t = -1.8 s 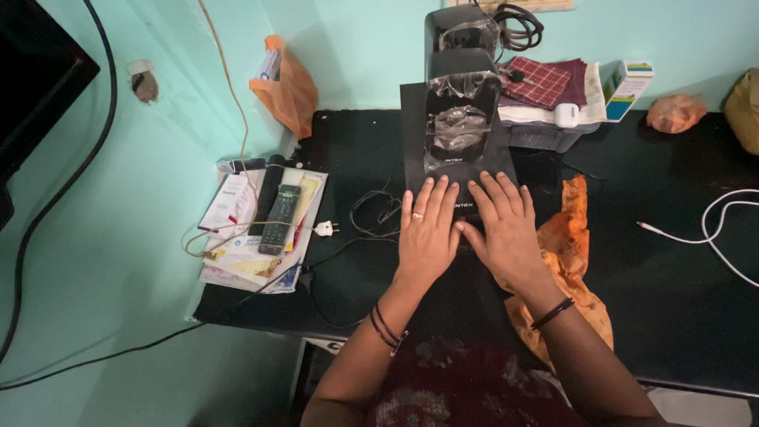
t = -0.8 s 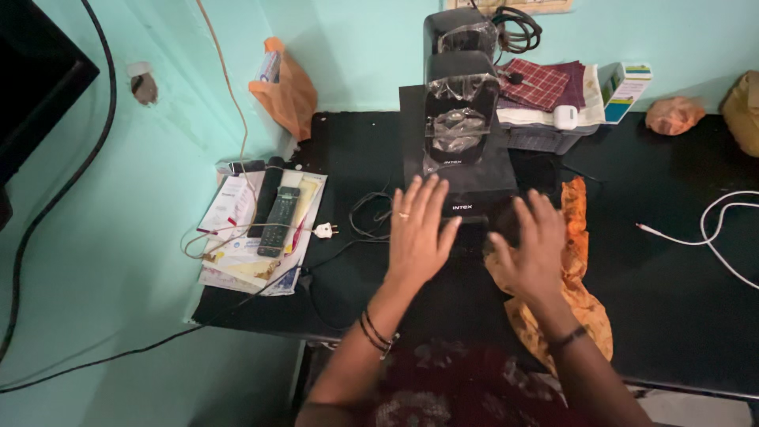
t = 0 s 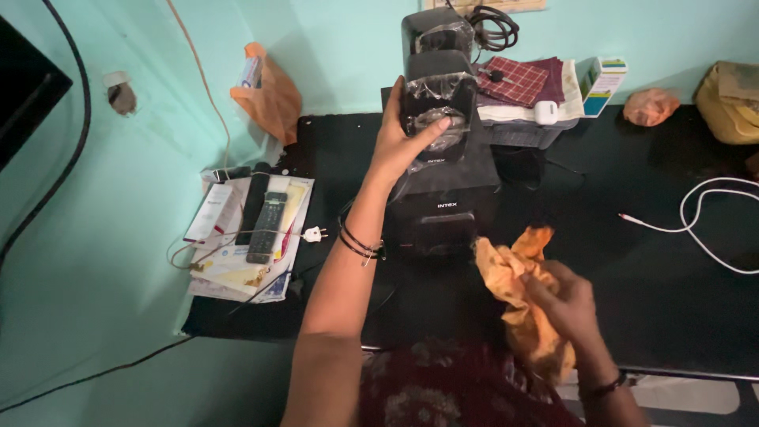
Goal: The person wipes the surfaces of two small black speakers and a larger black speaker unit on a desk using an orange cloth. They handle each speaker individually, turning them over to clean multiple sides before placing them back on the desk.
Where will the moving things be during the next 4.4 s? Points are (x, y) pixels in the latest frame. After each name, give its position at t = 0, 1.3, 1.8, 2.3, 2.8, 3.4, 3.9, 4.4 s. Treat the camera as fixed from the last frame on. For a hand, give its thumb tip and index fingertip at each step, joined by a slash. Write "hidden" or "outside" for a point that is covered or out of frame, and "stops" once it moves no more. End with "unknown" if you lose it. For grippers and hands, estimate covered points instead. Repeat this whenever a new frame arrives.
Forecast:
orange cloth: (522, 291) (482, 183) (436, 230) (453, 213) (432, 208) (413, 219) (445, 239) (480, 258)
small black speaker with plastic film: (439, 109) (420, 192) (394, 161) (387, 173) (385, 172) (370, 168) (414, 198) (442, 205)
left hand: (445, 125)/(399, 80) (455, 191)/(423, 124) (383, 192)/(386, 156) (356, 180)/(370, 193) (367, 181)/(373, 179) (346, 180)/(352, 179) (405, 197)/(419, 180) (437, 218)/(383, 173)
right hand: (527, 276)/(539, 264) (447, 174)/(453, 163) (453, 210)/(460, 192) (445, 233)/(425, 222) (439, 224)/(417, 208) (419, 230)/(392, 212) (481, 188)/(465, 159) (480, 256)/(501, 203)

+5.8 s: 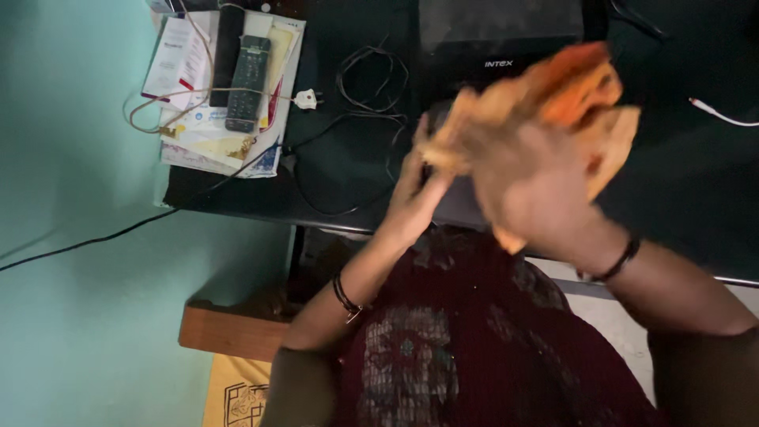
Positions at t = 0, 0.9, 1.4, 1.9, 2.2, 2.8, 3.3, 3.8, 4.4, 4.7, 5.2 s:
orange cloth: (546, 119) (504, 167) (512, 146) (512, 137) (524, 135) (525, 189) (504, 191) (491, 219) (483, 236) (481, 213) (471, 178)
small black speaker with plastic film: (457, 178) (409, 133) (388, 119) (424, 137) (429, 168) (456, 199) (445, 222) (432, 216) (422, 213) (417, 225) (409, 205)
left hand: (453, 168)/(439, 122) (371, 143)/(413, 138) (383, 148)/(346, 124) (450, 195)/(360, 126) (468, 210)/(382, 129) (465, 237)/(418, 164) (436, 250)/(425, 172) (425, 244)/(419, 168) (396, 205)/(383, 155) (388, 197)/(412, 155) (373, 165)/(407, 126)
right hand: (472, 157)/(462, 131) (444, 222)/(423, 212) (446, 189)/(425, 167) (464, 180)/(445, 169) (452, 198)/(449, 175) (457, 157)/(461, 144) (464, 180)/(460, 172) (477, 158)/(462, 159) (470, 198)/(466, 188) (458, 199)/(453, 192) (448, 190)/(440, 184)

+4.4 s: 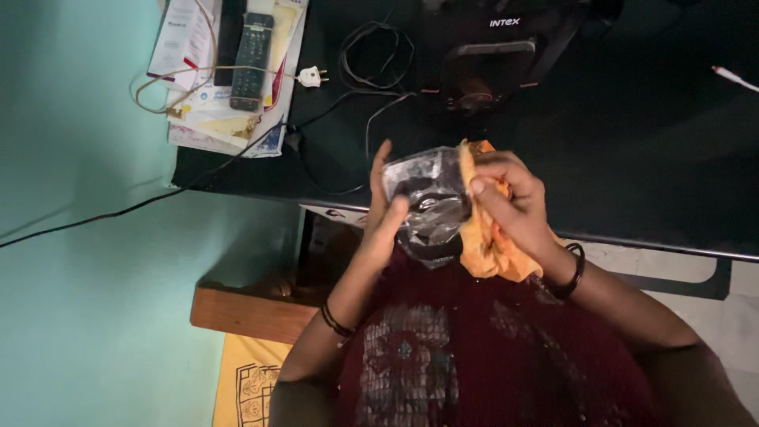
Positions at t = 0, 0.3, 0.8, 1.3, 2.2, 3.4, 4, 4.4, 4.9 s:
orange cloth: (490, 228) (488, 205) (477, 169) (471, 153) (488, 136) (491, 143) (483, 148) (494, 159) (492, 135)
small black speaker with plastic film: (427, 204) (421, 217) (413, 197) (416, 173) (400, 117) (380, 112) (385, 108) (421, 174) (423, 181)
left hand: (400, 196)/(386, 144) (391, 188)/(416, 144) (374, 155)/(411, 113) (380, 135)/(413, 123) (382, 125)/(330, 72) (340, 112)/(303, 69) (344, 113)/(309, 73) (368, 129)/(412, 88) (377, 131)/(423, 87)
right hand: (477, 188)/(473, 178) (464, 191)/(459, 183) (453, 181)/(445, 176) (436, 125)/(434, 116) (457, 145)/(450, 132) (432, 170)/(433, 159) (446, 146)/(447, 137) (476, 136)/(475, 132) (466, 150)/(461, 140)

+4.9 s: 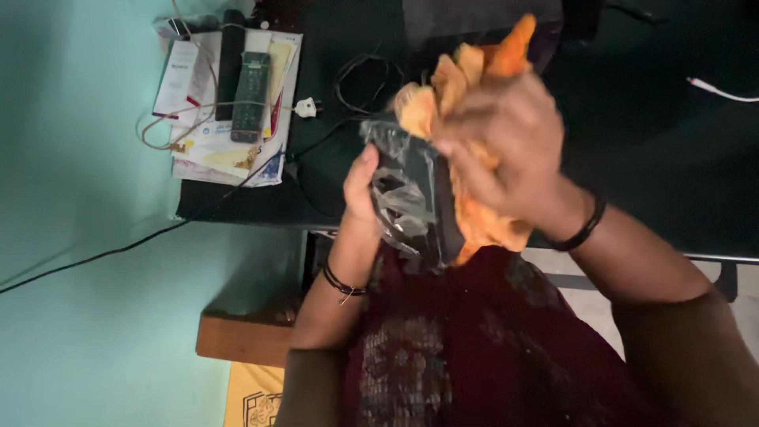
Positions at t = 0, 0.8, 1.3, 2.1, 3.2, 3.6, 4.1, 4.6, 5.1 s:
orange cloth: (474, 142) (483, 213) (518, 244) (584, 178) (449, 234) (484, 224) (459, 153) (435, 135) (552, 180)
small black speaker with plastic film: (415, 190) (455, 238) (449, 192) (421, 184) (420, 185) (436, 192) (416, 169) (370, 86) (453, 130)
left hand: (368, 144)/(411, 101) (454, 249)/(466, 188) (440, 194)/(393, 119) (377, 156)/(374, 128) (403, 172)/(404, 161) (413, 181)/(414, 151) (407, 132)/(394, 98) (354, 93)/(330, 67) (433, 165)/(410, 94)
right hand: (452, 158)/(445, 148) (434, 213)/(429, 200) (481, 210)/(469, 147) (539, 158)/(563, 116) (466, 273)/(448, 232) (492, 255)/(486, 214) (459, 165)/(451, 134) (414, 188)/(398, 160) (504, 231)/(542, 113)

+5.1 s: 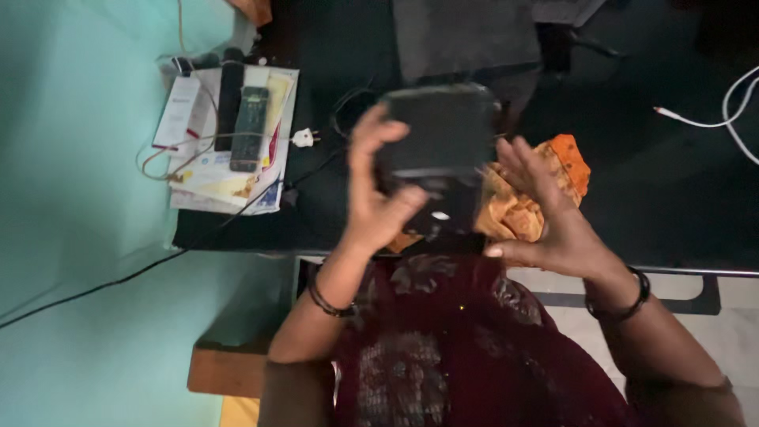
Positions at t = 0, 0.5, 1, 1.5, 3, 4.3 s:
orange cloth: (528, 192) (528, 192) (528, 192) (528, 192) (535, 215) (573, 258)
small black speaker with plastic film: (436, 160) (646, 117) (670, 168) (628, 155) (313, 65) (296, 72)
left hand: (420, 193)/(397, 128) (529, 105)/(496, 8) unknown
right hand: (489, 253)/(517, 144) (563, 179)/(681, 126) (613, 183)/(711, 188) (569, 189)/(676, 174) (572, 223)/(602, 200) (631, 240)/(635, 233)

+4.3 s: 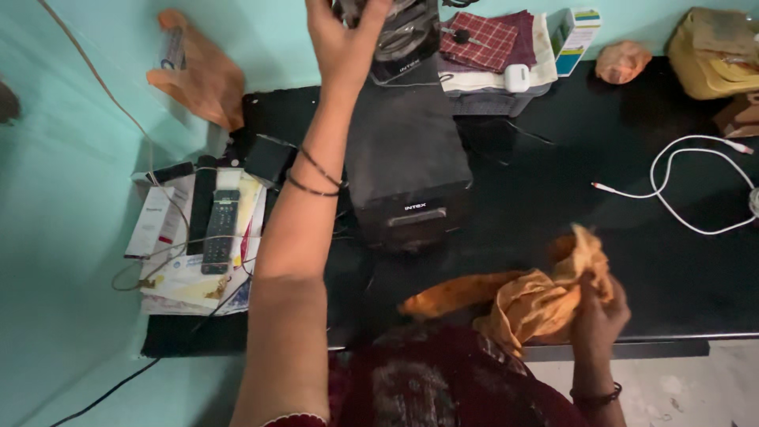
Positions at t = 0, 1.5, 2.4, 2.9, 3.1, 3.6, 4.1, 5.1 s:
orange cloth: (540, 299) (463, 364) (450, 332) (433, 325) (440, 344) (491, 287) (447, 208) (465, 216)
small black speaker with plastic film: (397, 33) (408, 305) (367, 294) (358, 274) (378, 260) (444, 213) (381, 226) (394, 239)
left hand: (380, 1)/outside (405, 393)/(421, 254) (348, 298)/(372, 212) (353, 282)/(357, 195) (383, 283)/(339, 191) (450, 277)/(368, 192) (419, 233)/(345, 168) (431, 250)/(384, 191)
right hand: (587, 275)/(590, 268) (485, 393)/(458, 393) (442, 356)/(418, 317) (432, 296)/(418, 233) (426, 310)/(436, 213) (470, 247)/(472, 204) (435, 207)/(421, 153) (447, 233)/(440, 193)

